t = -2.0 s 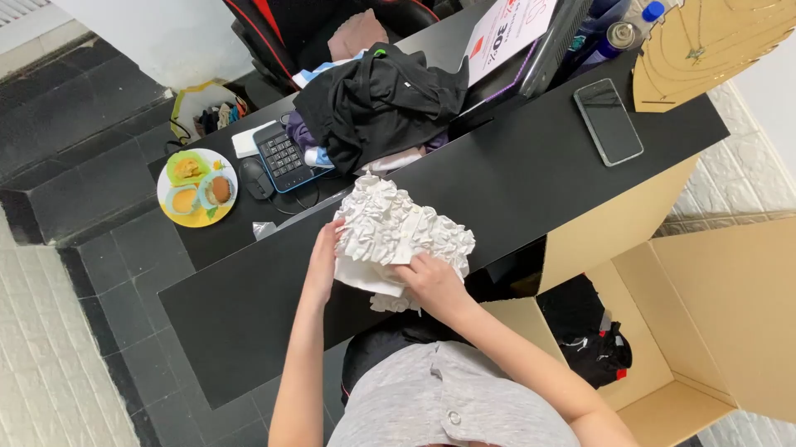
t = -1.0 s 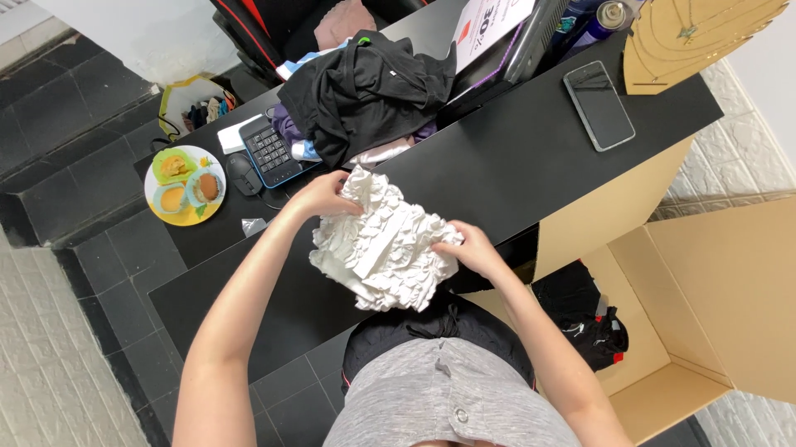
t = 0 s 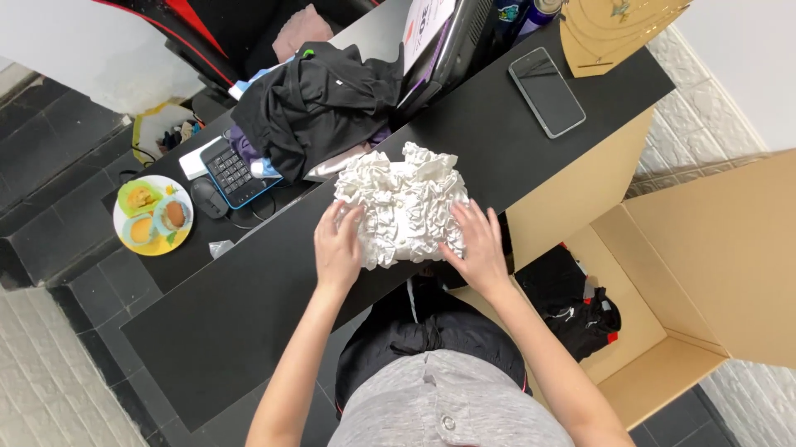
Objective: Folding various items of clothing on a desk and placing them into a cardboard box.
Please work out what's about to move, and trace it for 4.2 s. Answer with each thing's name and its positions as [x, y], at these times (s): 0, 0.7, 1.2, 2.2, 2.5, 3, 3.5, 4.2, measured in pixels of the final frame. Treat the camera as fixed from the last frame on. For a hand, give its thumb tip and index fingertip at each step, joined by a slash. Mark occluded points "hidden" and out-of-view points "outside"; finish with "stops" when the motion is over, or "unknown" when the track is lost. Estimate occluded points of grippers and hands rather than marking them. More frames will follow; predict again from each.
white ruffled garment: [402, 209] [408, 234] [444, 335] [607, 362] [620, 344] [594, 332] [606, 332] [599, 330]
left hand: [353, 231]/[360, 209] [370, 242]/[333, 219] [416, 330]/[414, 302] [581, 338]/[565, 316] [601, 330]/[586, 315] [569, 321]/[560, 310] [566, 324]/[583, 322] [537, 330]/[542, 324]
right hand: [433, 245]/[448, 206] [447, 238]/[475, 225] [465, 333]/[476, 318] [606, 382]/[601, 383] [608, 363]/[610, 367] [589, 351]/[587, 352] [596, 350]/[598, 351] [596, 367]/[609, 365]

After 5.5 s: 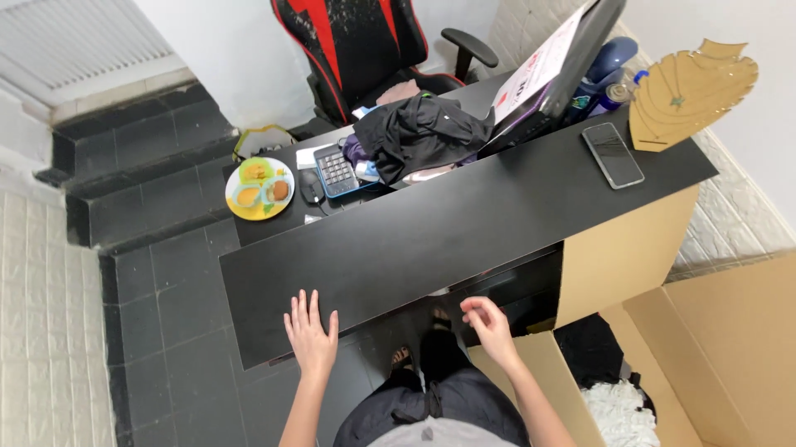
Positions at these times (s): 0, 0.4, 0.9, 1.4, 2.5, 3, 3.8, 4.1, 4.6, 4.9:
black T-shirt with green and white logo: [420, 134] [420, 134] [416, 135] [417, 119] [410, 165] [414, 226] [480, 206] [460, 191] [459, 178] [488, 181]
left hand: [334, 313]/[314, 293] [327, 312]/[311, 291] [316, 308]/[309, 295] [328, 265]/[322, 254] [351, 167]/[353, 143] [391, 234]/[425, 170] [389, 98]/[378, 85] [407, 80]/[416, 53] [341, 17]/outside outside
right hand: [470, 311]/[463, 307] [462, 211]/[456, 209] [446, 147]/[460, 116] [459, 119]/[449, 100] [502, 169]/[494, 155] [445, 237]/[430, 219] [617, 242]/[625, 224] [614, 245]/[607, 232] [598, 328]/[593, 313] [711, 196]/[709, 178]

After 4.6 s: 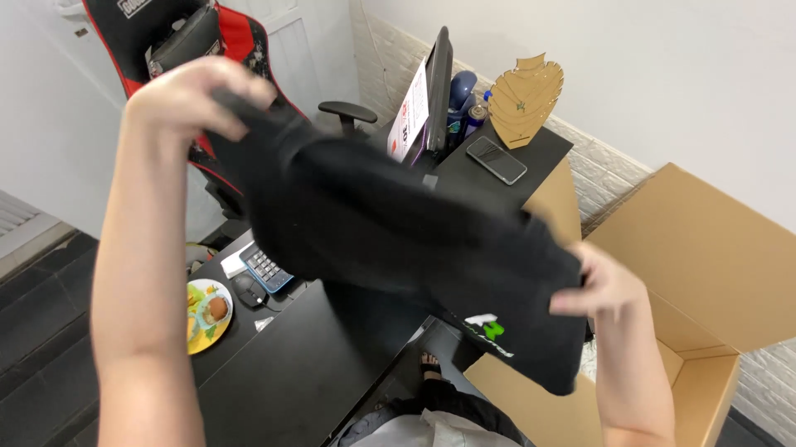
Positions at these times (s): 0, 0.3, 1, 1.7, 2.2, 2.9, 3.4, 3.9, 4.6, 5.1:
black T-shirt with green and white logo: [392, 236] [415, 225] [375, 251] [369, 281] [362, 295] [363, 303] [361, 307] [368, 311] [353, 294] [351, 290]
left hand: [232, 141]/[248, 101] [343, 77]/[346, 63] [222, 211]/[233, 206] [284, 358]/[279, 338] [293, 408]/[266, 390] outside outside outside [245, 409]/[246, 415] [283, 422]/[260, 429]
right hand: [553, 308]/[544, 298] [576, 173]/[568, 162] [420, 362]/[409, 342] [398, 271]/[398, 254] [420, 263]/[423, 238] [479, 263]/[479, 259] [484, 275]/[489, 273] [500, 277]/[501, 280] [455, 207]/[459, 215] [460, 260]/[451, 247]

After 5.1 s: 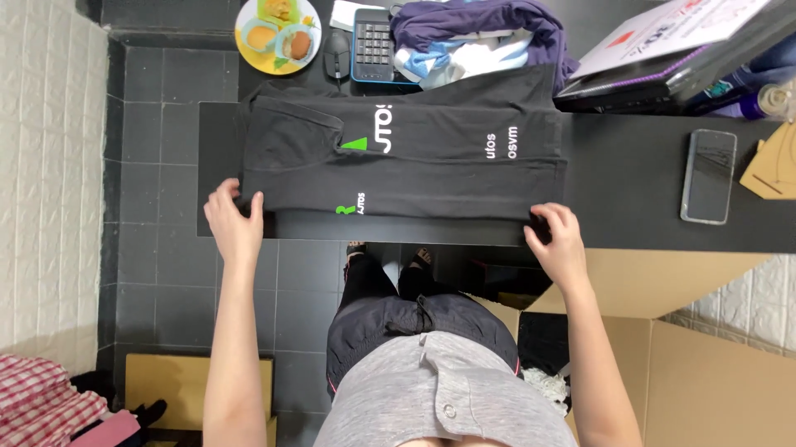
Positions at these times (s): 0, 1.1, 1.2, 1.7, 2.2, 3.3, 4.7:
black T-shirt with green and white logo: [404, 151] [390, 174] [389, 171] [382, 165] [366, 171] [393, 169] [407, 172]
left hand: [259, 196]/[237, 184] [256, 235]/[244, 245] [258, 235]/[246, 246] [263, 234]/[246, 226] [253, 233]/[235, 237] [341, 201]/[337, 169] [345, 92]/[338, 89]
right hand: [527, 230]/[533, 211] [427, 170]/[411, 166] [373, 157]/[358, 155] [282, 148]/[265, 145] [290, 144]/[283, 141] [382, 225]/[381, 188] [457, 174]/[455, 168]

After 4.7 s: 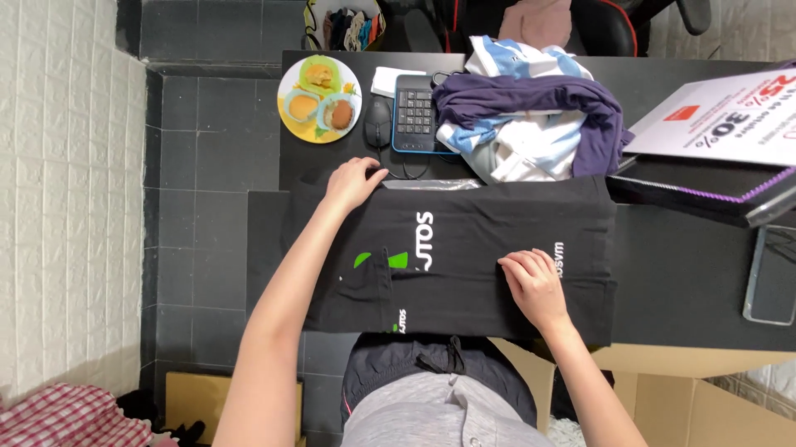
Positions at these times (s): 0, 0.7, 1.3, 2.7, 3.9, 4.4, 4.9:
black T-shirt with green and white logo: [450, 258] [444, 242] [444, 262] [446, 293] [451, 285] [453, 286] [447, 282]
left hand: [386, 171]/[378, 165] [366, 143]/[353, 133] [301, 203]/[302, 189] [317, 317]/[321, 309] [347, 234]/[344, 235] [344, 237]/[337, 235] [399, 296]/[389, 242]
right hand: [503, 267]/[501, 262] [498, 199]/[503, 180] [566, 205]/[570, 195] [466, 320]/[460, 308] [386, 282]/[389, 271] [388, 300]/[391, 292] [569, 264]/[598, 263]

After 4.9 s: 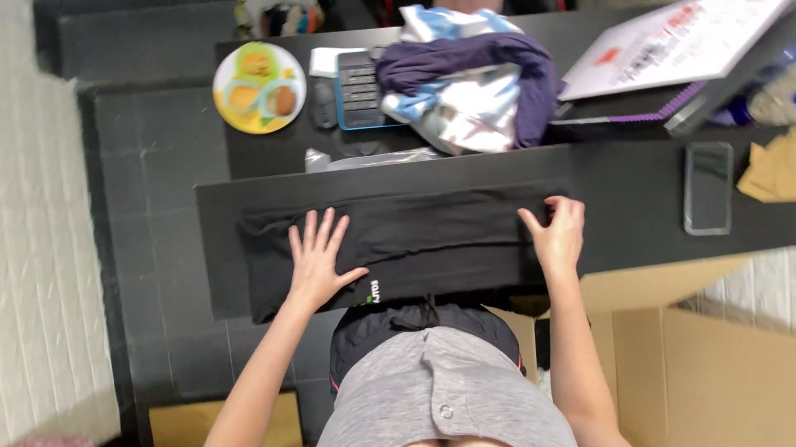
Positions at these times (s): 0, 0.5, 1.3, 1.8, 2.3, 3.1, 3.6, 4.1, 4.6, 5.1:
black T-shirt with green and white logo: [410, 248] [418, 238] [384, 241] [384, 245] [379, 240] [375, 254] [425, 238] [430, 231] [467, 231] [454, 248]
left hand: [366, 270]/[347, 217] [380, 268]/[367, 218] [359, 258]/[330, 212] [355, 271]/[324, 236] [309, 304]/[274, 312] [306, 297]/[294, 297] [468, 294]/[461, 278] [427, 226]/[422, 188] [430, 231]/[411, 220] [474, 205]/[442, 200]
right hand: [522, 212]/[549, 206] [553, 223]/[565, 230] [422, 235]/[424, 216] [394, 234]/[403, 193] [328, 229]/[318, 201] [303, 221]/[273, 207] [480, 182]/[475, 181] [447, 282]/[435, 258] [514, 245]/[531, 229] [458, 276]/[478, 260]

